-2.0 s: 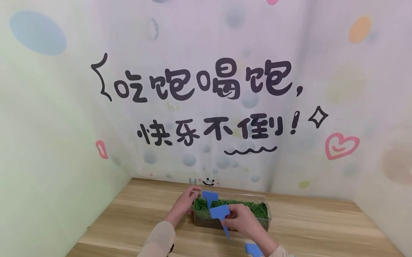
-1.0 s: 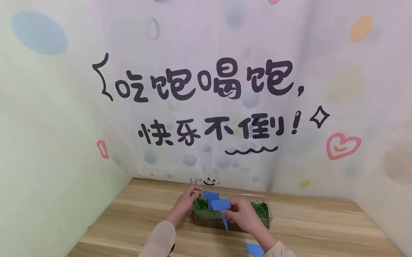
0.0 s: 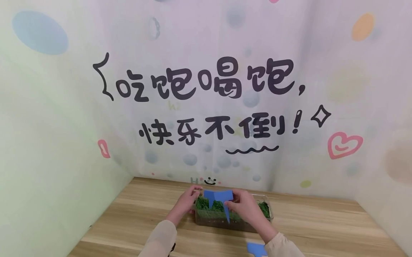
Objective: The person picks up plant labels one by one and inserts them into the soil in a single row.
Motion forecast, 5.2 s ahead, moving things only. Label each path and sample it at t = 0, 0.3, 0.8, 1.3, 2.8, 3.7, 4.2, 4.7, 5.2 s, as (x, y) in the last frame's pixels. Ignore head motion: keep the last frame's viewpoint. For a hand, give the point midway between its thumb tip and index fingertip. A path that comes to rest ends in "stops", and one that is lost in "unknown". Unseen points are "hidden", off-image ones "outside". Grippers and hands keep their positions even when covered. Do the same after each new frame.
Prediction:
blue T-shaped plant label: (224, 198) (225, 195) (227, 193) (229, 191) (228, 196) stops
right hand: (225, 203) (226, 199) (226, 195) (229, 192) (228, 199) (228, 200) (228, 199) (229, 200) (232, 197)

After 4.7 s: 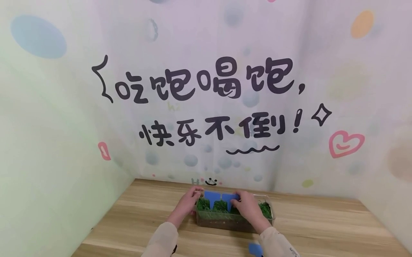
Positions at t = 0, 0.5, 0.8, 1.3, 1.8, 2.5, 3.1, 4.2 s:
right hand: (230, 200) (233, 197) (234, 198) (234, 199) (232, 196) (231, 199) (231, 196) (245, 202)

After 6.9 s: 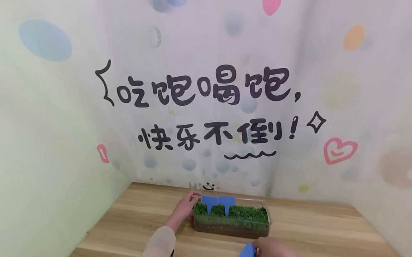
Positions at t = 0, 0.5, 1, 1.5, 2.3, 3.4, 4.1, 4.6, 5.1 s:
blue T-shaped plant label: hidden (245, 248) (245, 240) (244, 231) (241, 219) (240, 208) (241, 199) (242, 196) (241, 200)

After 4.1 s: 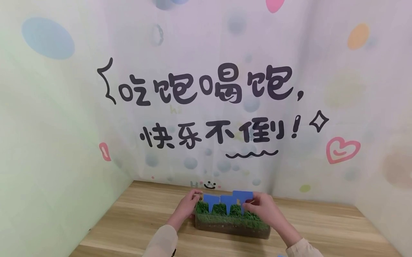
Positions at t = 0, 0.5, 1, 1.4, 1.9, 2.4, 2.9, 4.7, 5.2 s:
right hand: (241, 205) (242, 202) (242, 204) (245, 204) (247, 205) (247, 205) (258, 201) unknown

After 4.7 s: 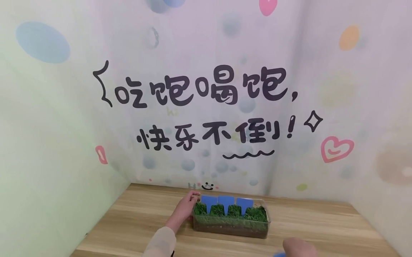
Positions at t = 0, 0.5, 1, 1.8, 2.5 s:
blue T-shaped plant label: hidden hidden (280, 246) (261, 200) (259, 204)

